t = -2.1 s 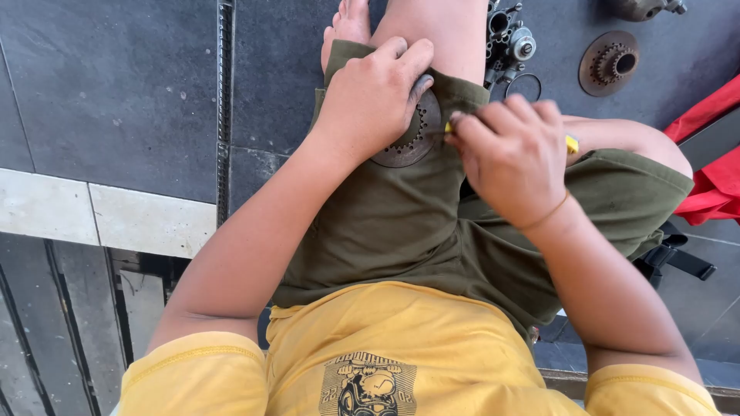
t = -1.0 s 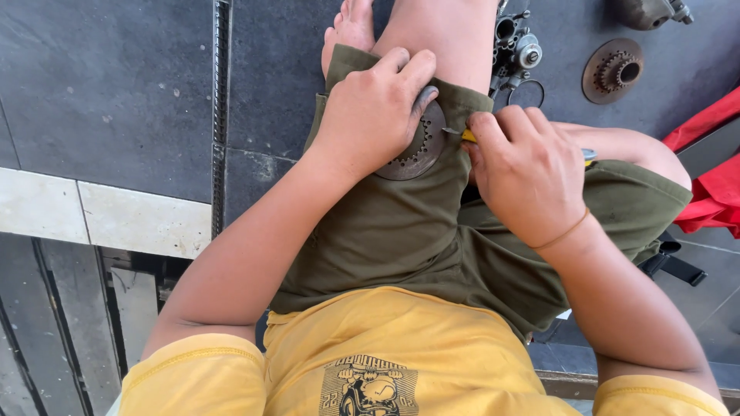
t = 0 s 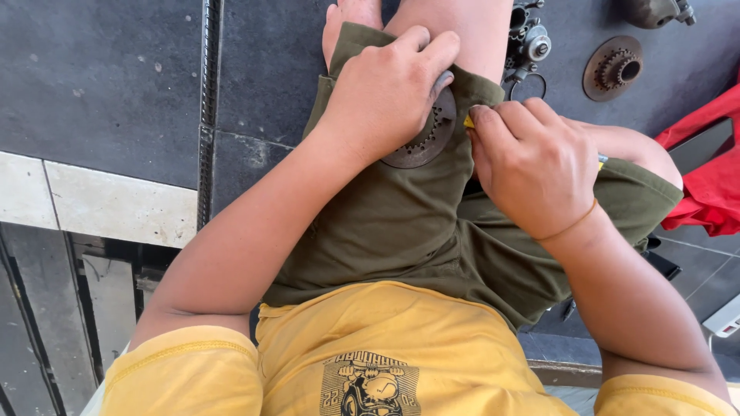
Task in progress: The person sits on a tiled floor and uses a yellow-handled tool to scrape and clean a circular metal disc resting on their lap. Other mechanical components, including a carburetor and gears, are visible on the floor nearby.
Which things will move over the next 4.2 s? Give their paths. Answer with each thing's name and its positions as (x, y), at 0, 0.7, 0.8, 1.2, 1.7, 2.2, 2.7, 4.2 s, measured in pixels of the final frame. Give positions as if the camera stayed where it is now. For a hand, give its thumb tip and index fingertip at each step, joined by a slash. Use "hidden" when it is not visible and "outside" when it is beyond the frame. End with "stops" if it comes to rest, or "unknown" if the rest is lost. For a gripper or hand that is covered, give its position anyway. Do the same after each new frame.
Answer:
yellow-handled utility knife: (530, 141) (526, 153) (529, 144) (523, 156) (512, 168) (516, 164) (524, 152) (516, 167)
right hand: (479, 126)/(480, 109) (474, 134)/(473, 118) (479, 124)/(477, 111) (474, 134)/(476, 125) (464, 150)/(461, 130) (467, 148)/(466, 127) (478, 131)/(476, 110) (468, 149)/(470, 134)

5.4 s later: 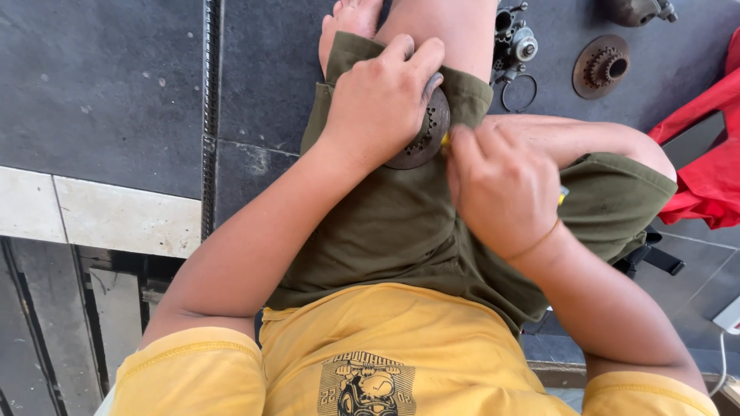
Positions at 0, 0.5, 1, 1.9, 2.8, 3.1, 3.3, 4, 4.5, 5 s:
round metal disc with toothed hole: (408, 126) (407, 124) (406, 124) (405, 128) (404, 127) (401, 124) (399, 118) (411, 112) (419, 111) (417, 111)
yellow-handled utility knife: (501, 166) (497, 170) (498, 169) (506, 155) (504, 167) (498, 171) (485, 180) (539, 167) (524, 156) (523, 141)
left hand: (430, 76)/(427, 59) (430, 75)/(426, 58) (429, 74)/(424, 59) (430, 82)/(429, 64) (430, 80)/(430, 65) (421, 75)/(413, 56) (414, 67)/(409, 52) (418, 88)/(401, 63) (427, 85)/(417, 64) (424, 86)/(419, 63)
right hand: (457, 147)/(460, 135) (452, 151)/(453, 134) (453, 151)/(457, 135) (460, 136)/(465, 127) (458, 145)/(466, 141) (453, 154)/(457, 138) (441, 161)/(443, 148) (502, 154)/(506, 128) (473, 142)/(475, 119) (476, 126)/(481, 104)

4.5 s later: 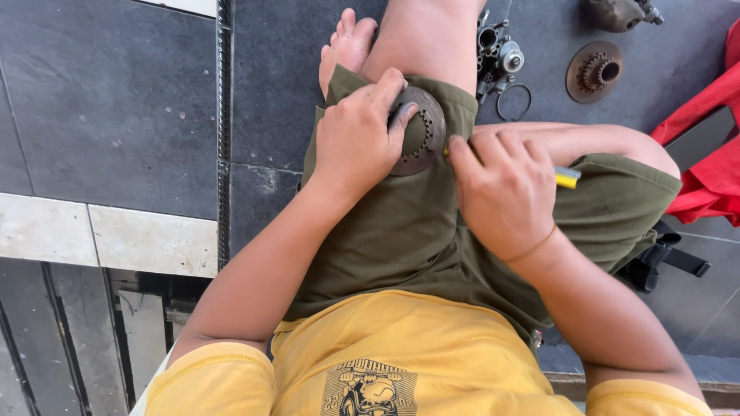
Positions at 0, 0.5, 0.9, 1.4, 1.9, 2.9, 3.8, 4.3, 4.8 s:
yellow-handled utility knife: (506, 165) (505, 152) (505, 160) (501, 173) (502, 151) (493, 144) (483, 145) (481, 143) (477, 149)
left hand: (409, 107)/(398, 89) (407, 108)/(399, 88) (407, 109)/(398, 85) (408, 108)/(400, 86) (414, 111)/(400, 95) (415, 111)/(403, 94) (404, 108)/(397, 89) (424, 108)/(404, 91) (418, 108)/(402, 91)
right hand: (457, 156)/(456, 134) (460, 140)/(462, 120) (459, 147)/(460, 127) (455, 165)/(456, 140) (462, 130)/(462, 126) (458, 141)/(462, 128) (452, 138)/(454, 131) (444, 134)/(454, 128) (442, 138)/(451, 138)

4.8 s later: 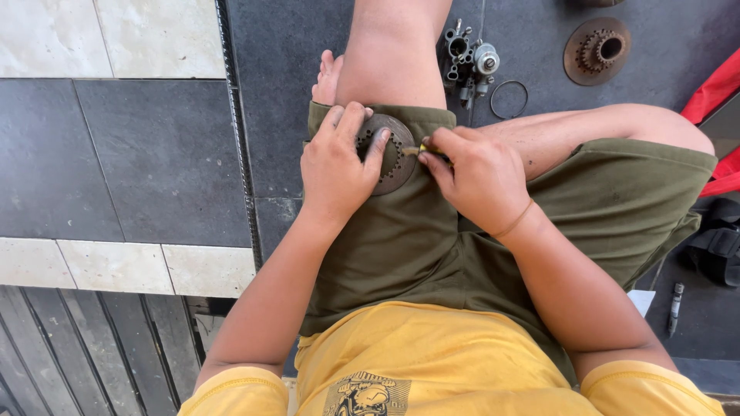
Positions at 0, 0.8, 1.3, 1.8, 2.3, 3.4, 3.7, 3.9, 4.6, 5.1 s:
yellow-handled utility knife: (462, 155) (464, 152) (474, 150) (471, 136) (467, 121) (465, 153) (467, 151) (468, 154) (456, 169) (461, 166)
left hand: (388, 132)/(370, 121) (390, 126)/(370, 115) (391, 130)/(374, 117) (392, 133)/(375, 122) (388, 136)/(375, 113) (390, 123)/(369, 112) (387, 125)/(366, 116) (387, 134)/(363, 121) (365, 125)/(371, 99) (386, 133)/(390, 117)
right hand: (424, 152)/(435, 150) (428, 153)/(435, 153) (429, 151)/(444, 147) (428, 144)/(437, 139) (428, 137)/(430, 136) (418, 162)/(432, 157) (418, 154)/(436, 152) (418, 153)/(434, 151) (411, 164)/(421, 159) (421, 163)/(429, 155)

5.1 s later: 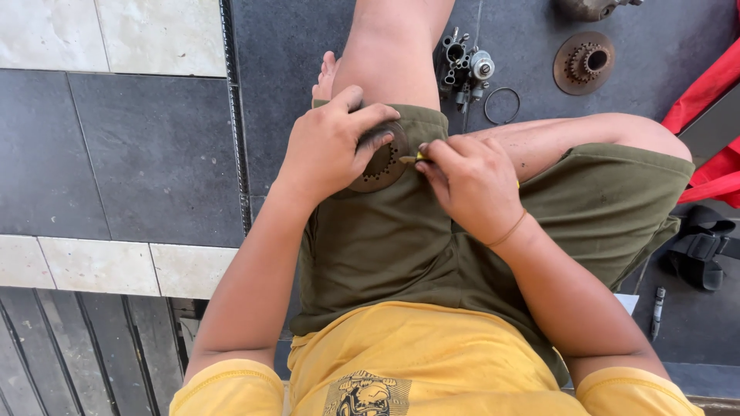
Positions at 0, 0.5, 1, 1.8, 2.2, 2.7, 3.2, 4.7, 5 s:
yellow-handled utility knife: (461, 169) (457, 169) (454, 172) (457, 161) (458, 165) (457, 171) (457, 176) (456, 152) (453, 156)
left hand: (390, 133)/(394, 119) (379, 122)/(374, 111) (376, 118)/(373, 106) (379, 118)/(373, 109) (381, 115)/(376, 106) (381, 113)/(376, 102) (383, 116)/(377, 103) (385, 120)/(365, 110) (386, 121)/(367, 107)
right hand: (422, 164)/(430, 157) (418, 162)/(423, 153) (418, 164)/(421, 156) (417, 151)/(422, 143) (417, 155)/(424, 150) (419, 162)/(424, 152) (419, 169)/(419, 155) (415, 145)/(421, 140) (410, 151)/(416, 144)

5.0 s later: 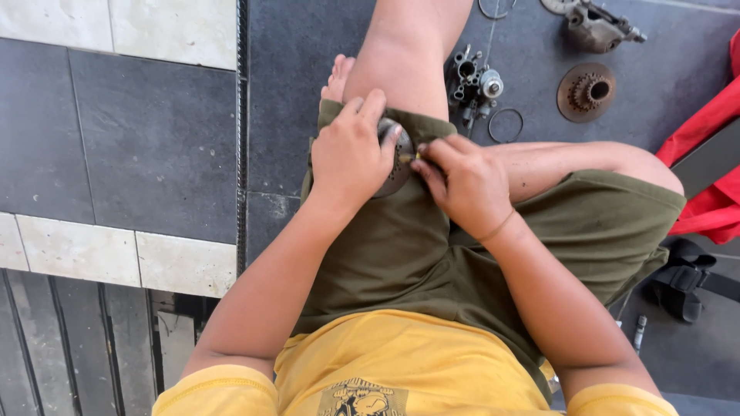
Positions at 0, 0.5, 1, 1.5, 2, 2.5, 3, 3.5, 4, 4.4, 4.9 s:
right hand: (416, 162)/(422, 156) (419, 158)/(426, 152) (421, 154)/(432, 150) (423, 150)/(433, 146) (427, 157)/(439, 158) (429, 163)/(439, 164) (425, 154)/(434, 149) (424, 151)/(430, 147) (421, 166)/(428, 164) (424, 169)/(432, 168) (423, 159)/(435, 156)

